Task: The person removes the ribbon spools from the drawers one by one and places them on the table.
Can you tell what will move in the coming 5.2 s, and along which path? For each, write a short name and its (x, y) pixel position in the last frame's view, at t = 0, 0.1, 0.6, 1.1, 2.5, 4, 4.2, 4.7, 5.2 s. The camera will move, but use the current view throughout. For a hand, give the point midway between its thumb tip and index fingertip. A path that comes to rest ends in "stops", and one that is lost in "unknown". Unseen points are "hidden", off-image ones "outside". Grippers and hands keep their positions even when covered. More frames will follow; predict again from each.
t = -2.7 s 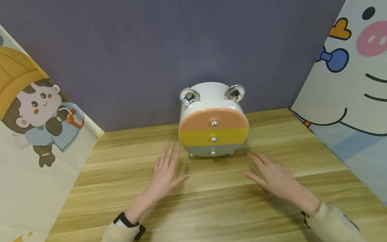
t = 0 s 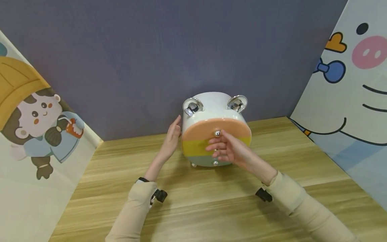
orange drawer with silver knob: (216, 130) (216, 130) (216, 130) (217, 130) (217, 132) (219, 142) (219, 144) (220, 147) (220, 150)
right hand: (216, 137) (216, 136) (215, 136) (215, 134) (218, 135) (221, 146) (221, 148) (222, 153) (223, 157)

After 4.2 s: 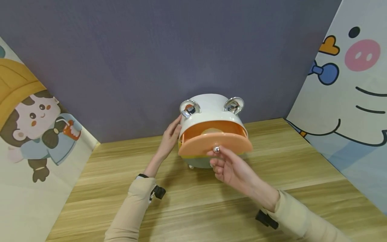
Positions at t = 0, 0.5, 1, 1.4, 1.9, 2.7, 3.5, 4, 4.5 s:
orange drawer with silver knob: (216, 145) (217, 148) (217, 150) (218, 153) stops
right hand: (217, 149) (218, 154) (219, 157) (220, 160) (220, 162) (222, 183) (239, 133) (226, 133) (221, 137)

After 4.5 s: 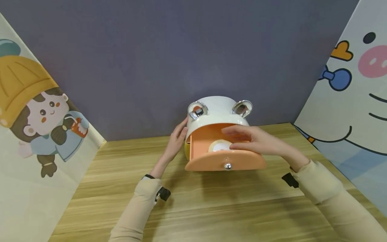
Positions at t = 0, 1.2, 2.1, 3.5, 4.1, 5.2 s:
cream ribbon spool: (221, 147) (222, 145) (220, 143) (234, 141) (244, 140) (271, 148)
right hand: (229, 141) (223, 146) (224, 145) (236, 140) (247, 137) (277, 147)

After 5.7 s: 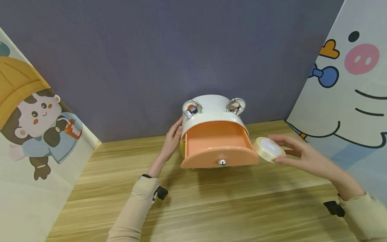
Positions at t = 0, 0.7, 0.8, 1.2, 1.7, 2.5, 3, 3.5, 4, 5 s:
cream ribbon spool: (269, 149) (274, 162) (273, 164) (268, 174) (268, 178) (264, 182) (262, 182) (258, 178) stops
right hand: (275, 149) (276, 162) (275, 164) (270, 174) (270, 179) (267, 183) (267, 184) (268, 182) (256, 183) (222, 173)

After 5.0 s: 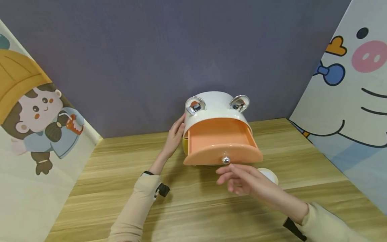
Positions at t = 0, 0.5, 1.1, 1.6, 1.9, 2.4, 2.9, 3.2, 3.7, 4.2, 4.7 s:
orange drawer with silver knob: (224, 153) (223, 153) (222, 151) (221, 142) (221, 139) (219, 133) stops
right hand: (226, 171) (225, 166) (223, 162) (223, 152) (222, 148) (220, 141) (218, 136) (219, 136) (222, 150) (217, 152) (217, 152)

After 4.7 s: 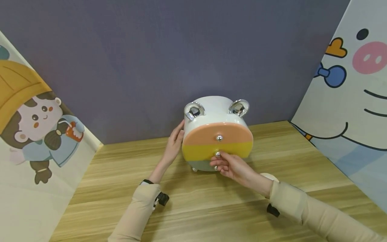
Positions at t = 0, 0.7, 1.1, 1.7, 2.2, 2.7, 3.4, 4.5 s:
yellow drawer with silver knob: (217, 152) (219, 155) (220, 161) (222, 167) (222, 172) (223, 177) (223, 182) (221, 184)
right hand: (217, 157) (220, 160) (221, 166) (222, 173) (223, 179) (224, 186) (225, 192) (223, 172)

